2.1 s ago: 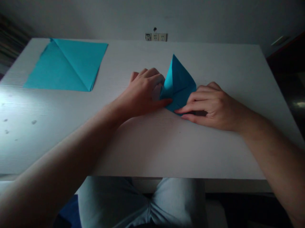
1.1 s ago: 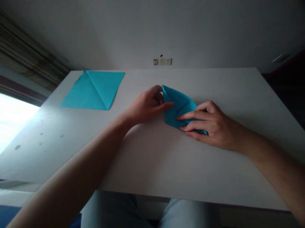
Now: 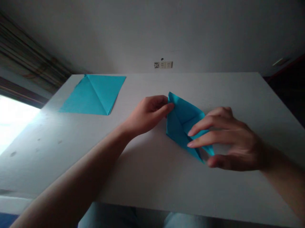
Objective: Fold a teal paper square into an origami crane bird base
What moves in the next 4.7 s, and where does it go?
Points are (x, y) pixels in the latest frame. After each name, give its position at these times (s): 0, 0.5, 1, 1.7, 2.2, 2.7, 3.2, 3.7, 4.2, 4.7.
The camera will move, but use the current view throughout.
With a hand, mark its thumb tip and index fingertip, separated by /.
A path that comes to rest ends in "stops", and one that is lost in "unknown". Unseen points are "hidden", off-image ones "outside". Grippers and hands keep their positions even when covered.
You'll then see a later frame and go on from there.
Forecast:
partly folded teal origami paper: (184, 125) (190, 154) (189, 156) (193, 156) (193, 155) (196, 155) (194, 154) (194, 153) (194, 151) (194, 150)
left hand: (178, 107)/(166, 115) (201, 130)/(186, 135) (199, 132)/(187, 134) (180, 145)/(182, 139) (178, 142)/(180, 134) (177, 146)/(177, 142) (186, 141)/(179, 139) (186, 142)/(178, 139) (187, 141)/(176, 141) (196, 133)/(181, 137)
right hand: (198, 163)/(191, 147) (187, 132)/(203, 134) (184, 125)/(195, 127) (185, 130)/(193, 121) (180, 130)/(187, 123) (184, 129)/(193, 121) (181, 130)/(190, 120) (182, 130)/(190, 120) (184, 130)/(193, 124) (189, 124)/(198, 128)

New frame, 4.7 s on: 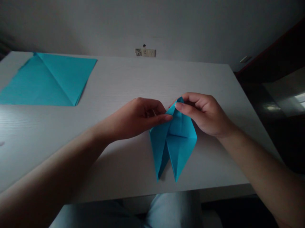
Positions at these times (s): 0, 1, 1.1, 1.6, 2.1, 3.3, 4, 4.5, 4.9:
partly folded teal origami paper: (173, 135) (174, 138) (174, 138) (173, 141) (172, 141) (172, 142) (175, 141) (177, 134) (175, 131)
left hand: (174, 119)/(161, 125) (173, 122)/(159, 128) (172, 122)/(159, 128) (176, 119)/(159, 127) (176, 118)/(164, 125) (176, 115)/(170, 122) (176, 114)/(169, 122) (173, 114)/(168, 120) (170, 114)/(164, 120)
right hand: (167, 109)/(177, 114) (175, 94)/(172, 103) (175, 92)/(174, 103) (169, 98)/(181, 111) (169, 108)/(179, 113) (165, 111)/(176, 113) (167, 104)/(176, 111) (178, 94)/(180, 102) (179, 91)/(182, 99)

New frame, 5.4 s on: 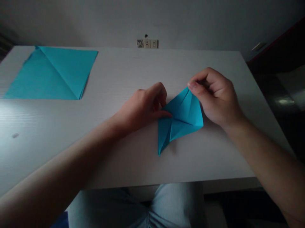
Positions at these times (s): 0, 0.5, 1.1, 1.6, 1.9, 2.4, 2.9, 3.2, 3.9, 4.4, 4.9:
partly folded teal origami paper: (179, 119) (178, 109) (178, 110) (176, 107) (176, 111) (178, 110) (180, 106) (177, 107) (181, 108) (183, 109) (181, 107)
left hand: (164, 115)/(162, 105) (164, 109)/(166, 108) (162, 115)/(165, 114) (160, 113)/(158, 100) (156, 106)/(154, 105) (155, 105)/(154, 104) (169, 109)/(166, 113) (164, 114)/(169, 109) (165, 121)/(180, 114) (168, 119)/(180, 117) (175, 134)/(179, 117)
right hand: (181, 83)/(189, 89) (179, 112)/(183, 86) (180, 127)/(176, 84) (182, 133)/(176, 112) (184, 128)/(173, 118) (187, 122)/(174, 118) (192, 116)/(178, 106) (193, 115)/(181, 109) (195, 113)/(186, 114) (194, 113)/(186, 90) (189, 110)/(191, 108)

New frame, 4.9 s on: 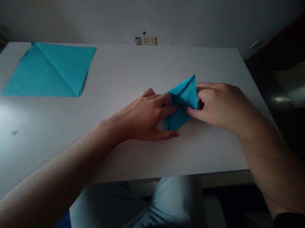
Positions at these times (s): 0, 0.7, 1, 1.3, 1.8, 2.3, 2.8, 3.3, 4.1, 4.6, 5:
partly folded teal origami paper: (180, 103) (175, 114) (176, 114) (177, 113) (177, 108) (176, 107) (175, 108) (174, 105) (171, 101) (171, 100) (172, 99)
left hand: (174, 130)/(178, 113) (159, 109)/(165, 109) (163, 108)/(164, 107) (162, 108)/(162, 108) (163, 103)/(162, 105) (163, 103)/(165, 92) (163, 103)/(165, 98) (163, 102)/(164, 79) (160, 118)/(159, 108) (157, 128)/(160, 118) (163, 127)/(160, 119)
right hand: (188, 106)/(190, 104) (183, 111)/(176, 112) (181, 106)/(174, 107) (181, 102)/(176, 106) (180, 102)/(178, 104) (183, 104)/(177, 102) (183, 107)/(175, 99) (185, 110)/(181, 89) (174, 116)/(173, 116) (168, 114)/(166, 112) (167, 117)/(160, 104)

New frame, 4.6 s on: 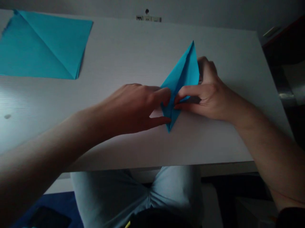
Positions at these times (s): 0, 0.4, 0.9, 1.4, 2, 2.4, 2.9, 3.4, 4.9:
partly folded teal origami paper: (178, 88) (181, 86) (180, 87) (184, 97) (183, 99) (182, 102) stops
left hand: (162, 118)/(165, 107) (169, 117)/(165, 108) (168, 119)/(168, 112) (160, 109)/(168, 118) (164, 108)/(174, 117) (164, 106)/(174, 117) (163, 106)/(173, 118) (165, 106)/(179, 113) (165, 113)/(170, 110)
right hand: (174, 104)/(171, 102) (174, 106)/(167, 92) (186, 97)/(175, 81) (191, 103)/(191, 103) (190, 103)/(178, 101) (188, 104)/(181, 106) (190, 113)/(179, 108) (191, 101)/(189, 103) (195, 109)/(198, 102)

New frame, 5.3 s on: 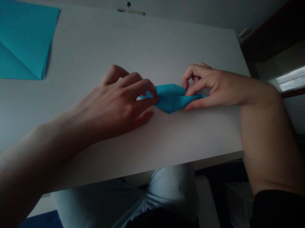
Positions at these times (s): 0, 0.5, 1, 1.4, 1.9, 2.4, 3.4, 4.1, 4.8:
partly folded teal origami paper: (170, 98) (172, 98) (171, 99) (171, 99) (172, 99) (166, 108) (165, 100) stops
left hand: (151, 108)/(152, 100) (154, 111)/(154, 103) (153, 111)/(156, 104) (153, 111)/(156, 104) (154, 110)/(155, 102) (148, 103)/(152, 99) (149, 107)/(153, 105) (153, 114)/(162, 112) (152, 119)/(162, 119)
right hand: (184, 113)/(184, 106) (199, 107)/(197, 101) (203, 104)/(201, 103) (206, 104)/(205, 102) (207, 86)/(205, 84) (180, 117)/(168, 108) (174, 105)/(161, 98) (174, 108)/(159, 98) (172, 98)/(152, 85)

